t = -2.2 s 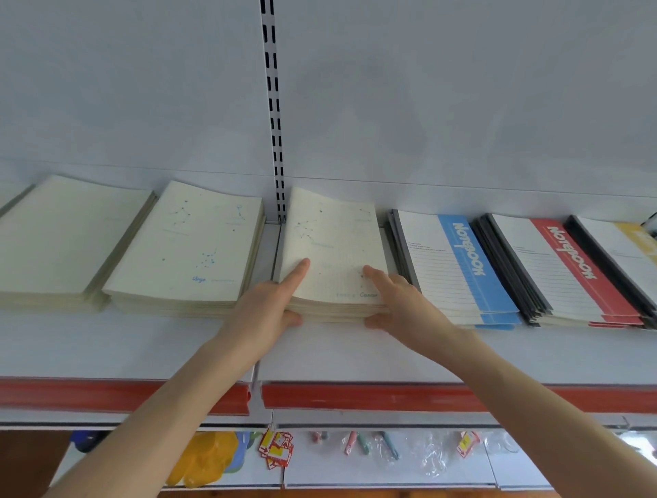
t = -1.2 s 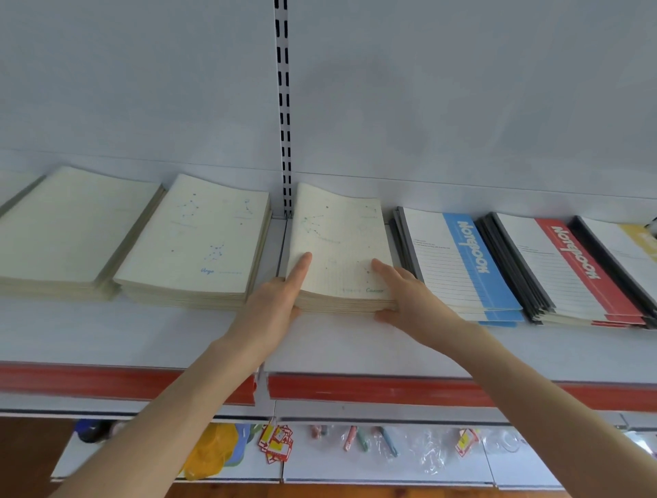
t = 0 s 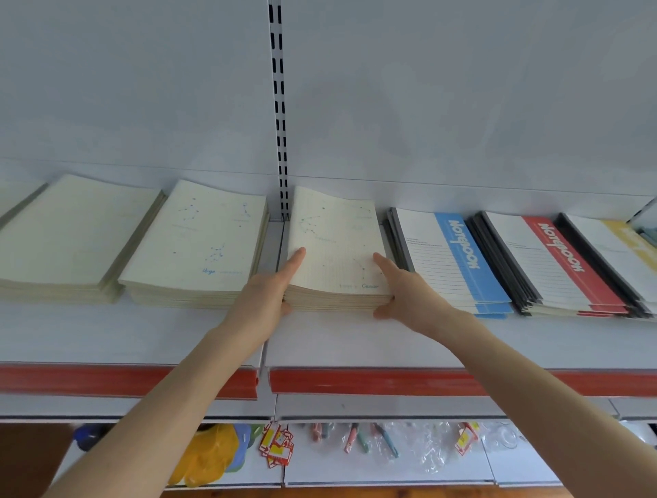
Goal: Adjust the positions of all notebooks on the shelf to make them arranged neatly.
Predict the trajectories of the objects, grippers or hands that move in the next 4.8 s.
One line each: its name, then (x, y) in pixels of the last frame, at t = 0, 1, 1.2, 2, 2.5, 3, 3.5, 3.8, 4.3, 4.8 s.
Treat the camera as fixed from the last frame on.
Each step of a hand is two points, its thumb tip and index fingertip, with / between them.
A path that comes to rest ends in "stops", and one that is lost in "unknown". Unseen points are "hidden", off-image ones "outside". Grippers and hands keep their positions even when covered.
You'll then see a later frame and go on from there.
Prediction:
left hand: (288, 303)/(300, 243) (290, 290)/(296, 246) (292, 296)/(297, 244) (285, 295)/(295, 239) (313, 227)/(302, 203) (302, 226)/(294, 208) (317, 220)/(301, 186) (313, 221)/(296, 188) (322, 286)/(313, 237) (311, 289)/(306, 242)
right hand: (374, 310)/(371, 249) (376, 297)/(368, 262) (375, 301)/(369, 262) (375, 299)/(371, 253) (357, 238)/(370, 223) (363, 232)/(372, 219) (349, 216)/(363, 209) (347, 218)/(365, 207) (359, 301)/(365, 252) (364, 299)/(365, 257)

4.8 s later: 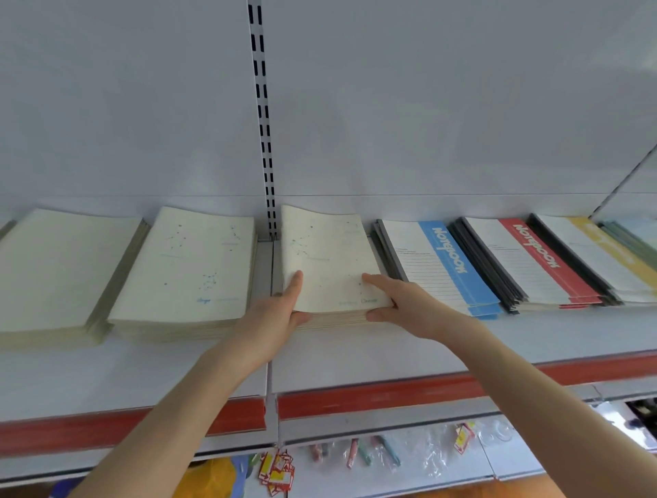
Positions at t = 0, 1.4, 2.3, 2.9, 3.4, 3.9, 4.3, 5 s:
left hand: (312, 309)/(302, 261) (441, 284)/(414, 269) (429, 308)/(418, 270) (440, 310)/(416, 283) (434, 309)/(415, 280) (437, 308)/(415, 272) (430, 306)/(415, 278) (428, 305)/(413, 275)
right hand: (364, 313)/(360, 271) (457, 266)/(456, 251) (469, 315)/(454, 263) (469, 314)/(453, 269) (465, 316)/(459, 285) (464, 318)/(456, 281) (467, 311)/(457, 275) (476, 308)/(456, 268)

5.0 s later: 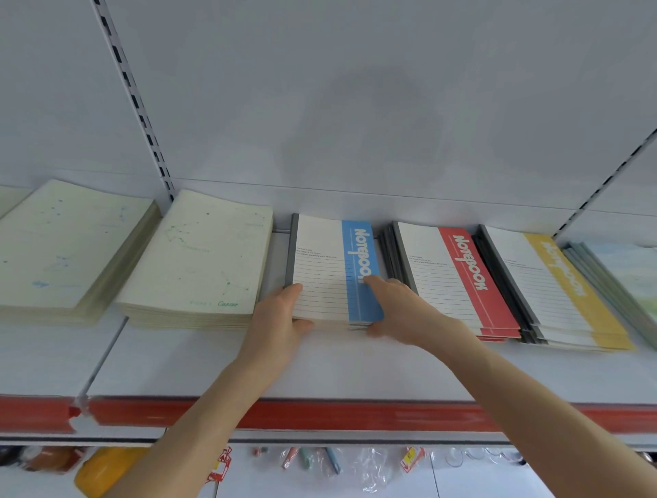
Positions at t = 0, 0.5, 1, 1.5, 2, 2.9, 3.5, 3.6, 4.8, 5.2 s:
left hand: (309, 316)/(303, 280) (321, 261)/(307, 260) (304, 243)/(304, 237) (323, 271)/(308, 263) (307, 318)/(303, 284) (308, 317)/(303, 284) (294, 319)/(300, 284) (296, 320)/(299, 284) (291, 316)/(293, 285) (298, 319)/(292, 290)
right hand: (365, 327)/(359, 278) (365, 260)/(368, 237) (359, 246)/(364, 226) (354, 278)/(362, 253) (365, 325)/(364, 298) (365, 323)/(364, 292) (369, 319)/(371, 302) (368, 321)/(370, 303) (375, 321)/(379, 312) (371, 323)/(376, 312)

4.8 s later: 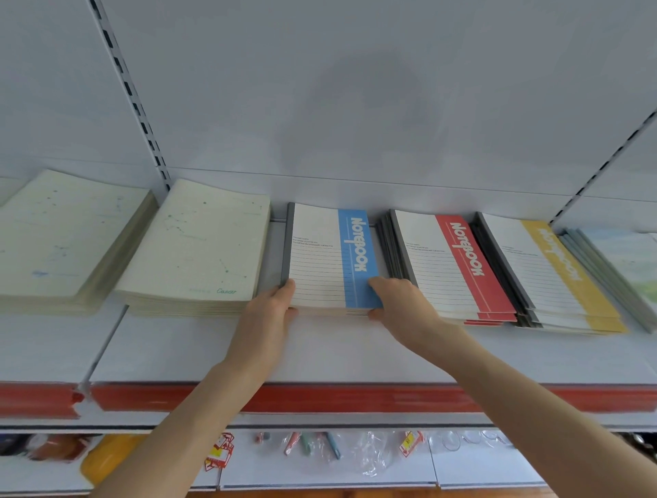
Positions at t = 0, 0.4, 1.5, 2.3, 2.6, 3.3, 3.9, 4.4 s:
left hand: (289, 303)/(291, 273) (296, 306)/(289, 277) (295, 248)/(296, 243) (284, 306)/(295, 286) (286, 294)/(292, 288) (322, 302)/(317, 282) (422, 271)/(404, 254) (414, 262)/(403, 240)
right hand: (372, 308)/(376, 298) (368, 309)/(373, 298) (358, 246)/(362, 249) (367, 308)/(368, 291) (369, 306)/(371, 296) (439, 265)/(432, 249) (449, 256)/(457, 245) (448, 250)/(454, 247)

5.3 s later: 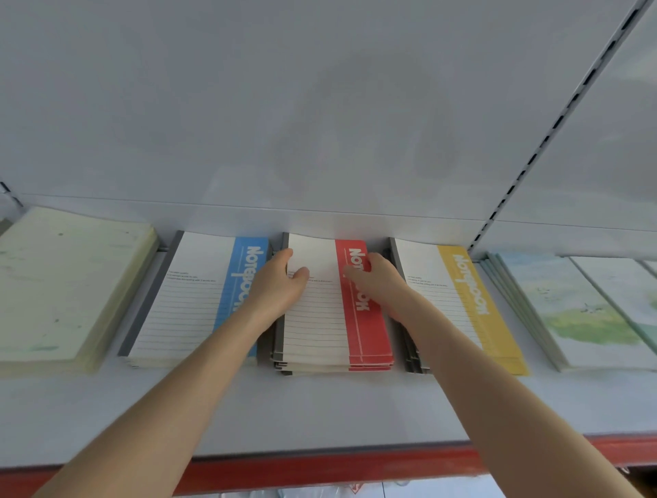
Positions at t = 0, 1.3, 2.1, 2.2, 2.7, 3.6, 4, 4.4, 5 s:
left hand: (310, 264)/(294, 240) (298, 349)/(301, 302) (299, 350)/(296, 305) (289, 353)/(298, 307) (283, 348)/(294, 301) (274, 347)/(286, 302) (277, 346)/(289, 302) (283, 346)/(289, 310) (294, 355)/(294, 318)
right hand: (347, 265)/(345, 273) (372, 358)/(366, 321) (368, 357)/(365, 324) (370, 364)/(365, 321) (373, 351)/(360, 313) (383, 349)/(365, 310) (376, 353)/(362, 317) (375, 359)/(358, 320) (373, 360)/(358, 317)

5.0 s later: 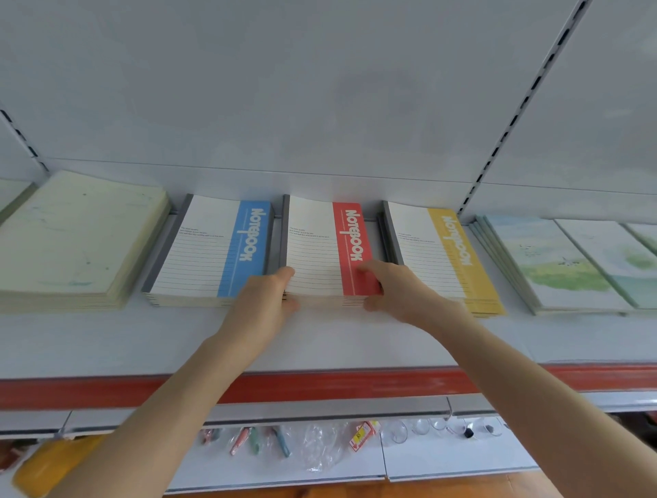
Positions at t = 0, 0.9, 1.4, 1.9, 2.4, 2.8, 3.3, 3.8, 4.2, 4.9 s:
left hand: (294, 295)/(294, 265) (279, 291)/(289, 276) (271, 296)/(292, 269) (289, 291)/(295, 272) (291, 290)/(291, 263) (300, 260)/(290, 257) (291, 232)/(293, 216) (295, 234)/(295, 218) (297, 234)/(294, 214) (301, 229)/(296, 206)
right hand: (364, 300)/(351, 265) (362, 293)/(358, 284) (365, 300)/(353, 264) (365, 297)/(351, 267) (367, 298)/(350, 269) (358, 261)/(356, 255) (350, 235)/(348, 230) (356, 228)/(354, 225) (355, 228)/(355, 224) (353, 225)/(350, 220)

